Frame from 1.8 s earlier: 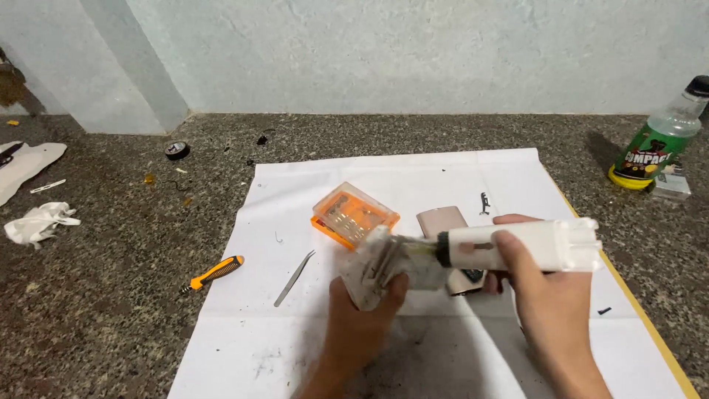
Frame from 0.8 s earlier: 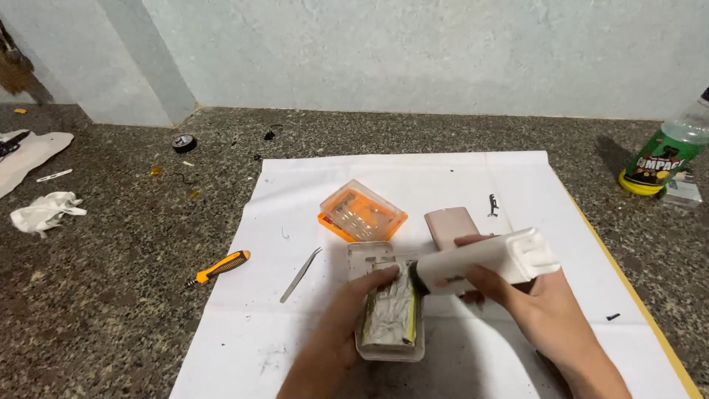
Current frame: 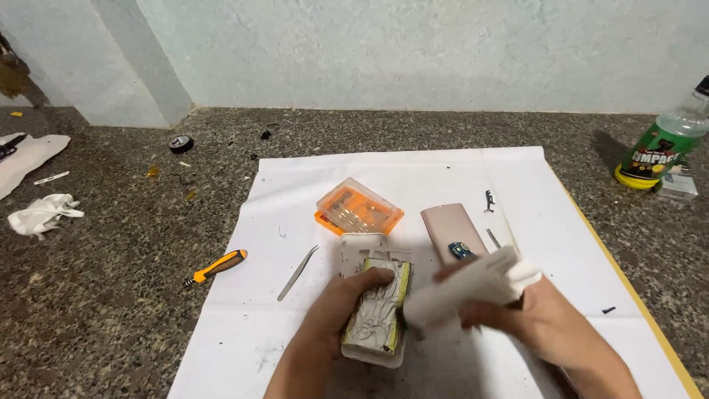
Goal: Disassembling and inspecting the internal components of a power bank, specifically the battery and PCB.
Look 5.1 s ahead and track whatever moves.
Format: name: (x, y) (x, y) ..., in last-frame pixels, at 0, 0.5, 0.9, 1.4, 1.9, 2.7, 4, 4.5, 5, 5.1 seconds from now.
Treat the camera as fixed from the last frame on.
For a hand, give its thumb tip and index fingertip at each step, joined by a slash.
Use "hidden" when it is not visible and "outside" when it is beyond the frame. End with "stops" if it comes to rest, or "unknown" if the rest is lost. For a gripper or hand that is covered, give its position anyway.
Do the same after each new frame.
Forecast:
white cleaning brush with black bristles: (470, 292) (474, 277) (464, 303) (478, 280) (473, 279) (467, 282) (464, 296) (461, 305) (473, 279) (479, 268)
left hand: (391, 274)/(389, 286) (394, 279)/(392, 285) (400, 284)/(397, 293) (403, 284)/(396, 284) (407, 293)/(402, 290) (394, 278)/(392, 286) (400, 281)/(399, 290) (397, 282)/(397, 289) (405, 287)/(403, 294) (405, 290)/(404, 296)
right hand: (463, 312)/(443, 278) (469, 290)/(448, 264) (455, 323)/(436, 296) (463, 291)/(451, 272) (456, 295)/(458, 290) (453, 296)/(440, 273) (449, 310)/(436, 285) (448, 323)/(432, 297) (454, 289)/(442, 270) (459, 278)/(455, 270)

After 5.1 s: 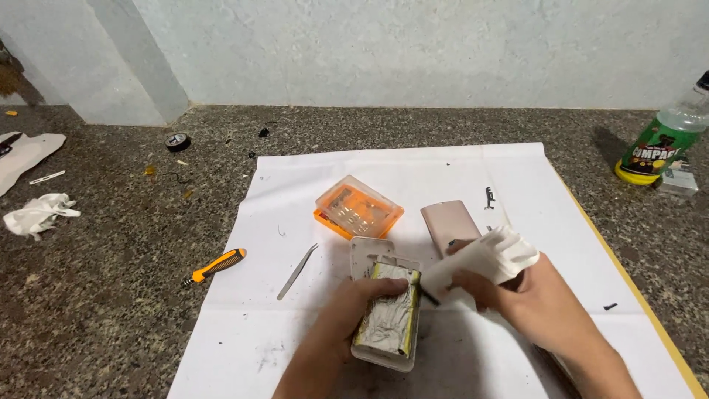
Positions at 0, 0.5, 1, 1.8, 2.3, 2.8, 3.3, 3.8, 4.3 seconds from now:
white cleaning brush with black bristles: (480, 265) (480, 262) (481, 266) (469, 283) (473, 272) (472, 277) (482, 266) (478, 264) (473, 279)
right hand: (459, 275)/(455, 267) (458, 273)/(446, 251) (462, 270)/(449, 245) (454, 292)/(441, 272) (456, 279)/(446, 267) (454, 280)/(444, 267) (464, 264)/(452, 259) (461, 267)/(451, 253) (456, 284)/(445, 270)

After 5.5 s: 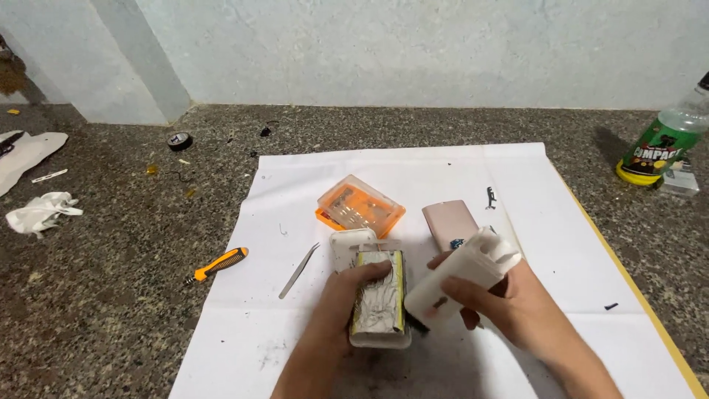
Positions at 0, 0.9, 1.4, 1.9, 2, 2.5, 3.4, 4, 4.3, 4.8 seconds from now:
white cleaning brush with black bristles: (462, 279) (482, 256) (487, 255) (479, 264) (468, 286) (473, 267) (474, 261) (472, 267) (483, 259) (470, 262)
silver power bank battery with white casing: (377, 290) (385, 302) (383, 302) (383, 297) (380, 296) (377, 291) (373, 278) (363, 262) (372, 264) (363, 257)
left hand: (389, 266)/(395, 272) (405, 281)/(402, 283) (401, 280)/(399, 288) (397, 274)/(398, 284) (396, 272)/(396, 280) (391, 267)/(392, 278) (384, 257)/(384, 260) (379, 253)/(378, 251) (386, 262)/(380, 247) (380, 255)/(354, 262)
right hand: (444, 281)/(443, 267) (464, 259)/(454, 244) (470, 263)/(457, 246) (464, 270)/(457, 267) (456, 297)/(443, 274) (457, 276)/(444, 254) (453, 267)/(447, 255) (451, 278)/(451, 269) (460, 265)/(457, 249) (450, 271)/(448, 262)

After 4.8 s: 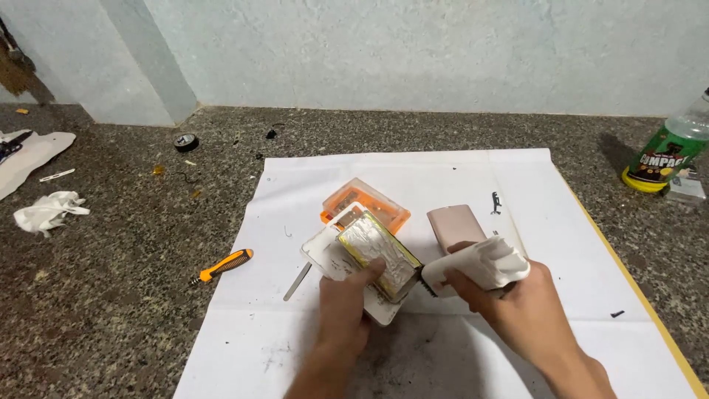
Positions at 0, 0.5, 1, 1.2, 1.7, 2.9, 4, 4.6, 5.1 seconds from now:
white cleaning brush with black bristles: (474, 267) (459, 282) (465, 273) (458, 286) (465, 279) (462, 280) (476, 267) (472, 274) (485, 265)
left hand: (384, 258)/(358, 265) (390, 258)/(356, 274) (390, 259)/(373, 248) (393, 261)/(374, 261) (392, 260)/(365, 268) (395, 261)/(379, 266) (393, 260)/(382, 253) (396, 262)/(384, 257) (398, 263)/(389, 252)
right hand: (455, 275)/(452, 267) (438, 302)/(431, 275) (443, 284)/(441, 265) (434, 304)/(428, 285) (440, 297)/(440, 269) (438, 296)/(443, 285) (455, 283)/(459, 270) (451, 284)/(448, 266) (463, 269)/(464, 261)

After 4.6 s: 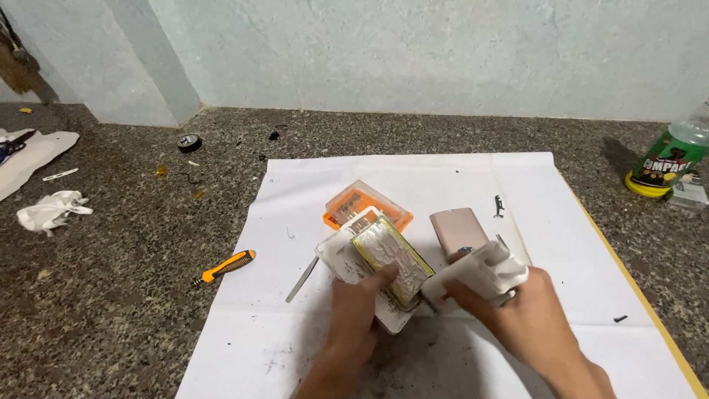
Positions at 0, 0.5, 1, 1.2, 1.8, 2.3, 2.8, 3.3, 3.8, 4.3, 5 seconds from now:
white cleaning brush with black bristles: (474, 277) (488, 268) (461, 289) (477, 275) (469, 279) (456, 290) (487, 269) (506, 262) (489, 258) stops
silver power bank battery with white casing: (380, 267) (382, 268) (381, 268) (383, 269) (380, 267) (379, 267) (381, 266) (397, 290) (394, 288) (392, 290) (396, 294)
left hand: (399, 265)/(386, 260) (400, 266)/(391, 255) (402, 268)/(372, 272) (404, 269)/(382, 266) (400, 265)/(392, 260) (400, 268)/(379, 268) (398, 267)/(359, 272) (401, 283)/(404, 281) (399, 282)/(381, 275) (402, 279)/(398, 277) (407, 282)/(401, 277)
right hand: (453, 288)/(450, 269) (466, 273)/(466, 265) (436, 306)/(436, 289) (453, 288)/(452, 260) (444, 295)/(442, 263) (431, 309)/(428, 283) (464, 271)/(464, 265) (491, 259)/(481, 251) (476, 269)/(466, 270) (470, 270)/(466, 274) (471, 267)/(470, 270)

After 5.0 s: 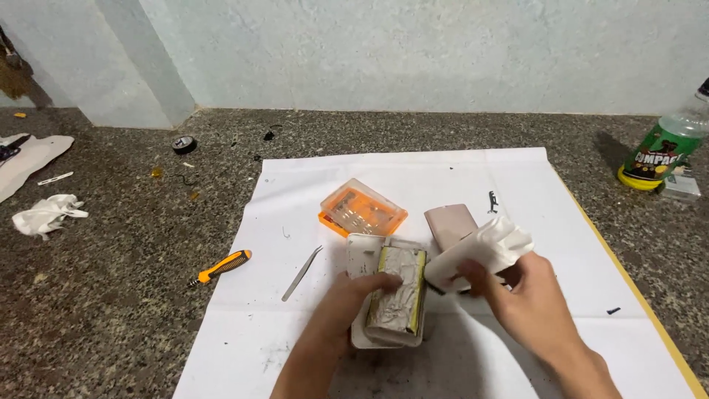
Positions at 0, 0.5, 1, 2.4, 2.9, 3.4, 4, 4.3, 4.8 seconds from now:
white cleaning brush with black bristles: (479, 256) (482, 254) (463, 286) (492, 248) (467, 278) (485, 258) (496, 247) (500, 250) (481, 252)
silver power bank battery with white casing: (390, 292) (389, 292) (381, 287) (398, 300) (386, 288) (398, 304) (399, 299) (410, 311) (410, 308)
left hand: (401, 280)/(395, 274) (398, 280)/(392, 276) (392, 272)/(385, 273) (408, 290)/(410, 285) (396, 274)/(396, 274) (407, 295)/(409, 285) (412, 292)/(401, 283) (422, 316)/(413, 298) (428, 312)/(410, 290)
right hand: (464, 263)/(463, 266) (464, 259)/(464, 258) (456, 290)/(456, 295) (474, 254)/(474, 254) (455, 284)/(455, 281) (471, 257)/(485, 283) (479, 247)/(484, 262) (488, 261)/(491, 258) (463, 266)/(463, 247)

